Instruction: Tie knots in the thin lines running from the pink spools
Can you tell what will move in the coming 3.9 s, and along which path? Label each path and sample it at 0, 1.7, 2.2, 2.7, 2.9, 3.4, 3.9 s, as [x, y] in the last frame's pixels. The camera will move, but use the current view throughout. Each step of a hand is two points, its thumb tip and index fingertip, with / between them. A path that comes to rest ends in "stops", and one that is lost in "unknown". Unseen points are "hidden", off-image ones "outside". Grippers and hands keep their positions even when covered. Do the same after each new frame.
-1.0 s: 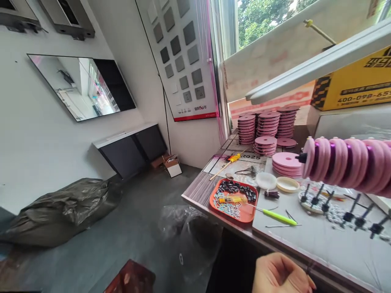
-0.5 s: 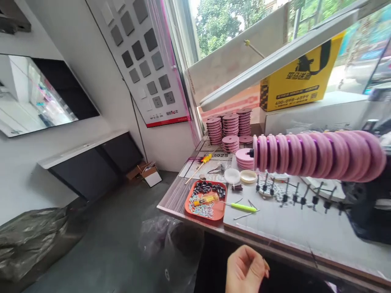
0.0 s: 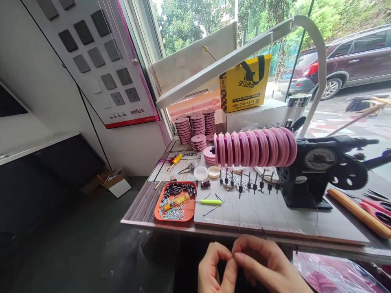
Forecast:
bunch of thin lines: [235, 240] hidden hidden [248, 234] [252, 233] [251, 234] [255, 234]
right hand: [234, 255]/[233, 261] [322, 251]/[317, 250] unknown

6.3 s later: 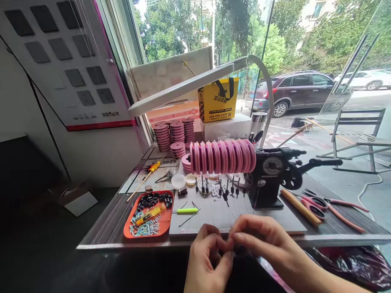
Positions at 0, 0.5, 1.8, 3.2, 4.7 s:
bunch of thin lines: [231, 236] [224, 231] [236, 241] [233, 241] [231, 238]
left hand: [232, 249]/[232, 262] [227, 249]/[232, 260] [235, 259]/[233, 260] [231, 256]/[231, 260] [228, 255]/[231, 261]
right hand: [232, 236]/[235, 249] [234, 228]/[235, 242] [246, 280]/[236, 283] [236, 274]/[238, 287] [234, 260]/[235, 271]

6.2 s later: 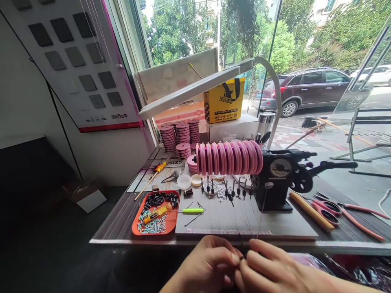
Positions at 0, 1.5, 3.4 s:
bunch of thin lines: [241, 244] [224, 233] [215, 240]
left hand: [237, 264]/[236, 261] [225, 250]/[234, 257] [226, 256]/[238, 262]
right hand: [248, 281]/[237, 279] [225, 238]/[228, 252] [211, 238]/[211, 243]

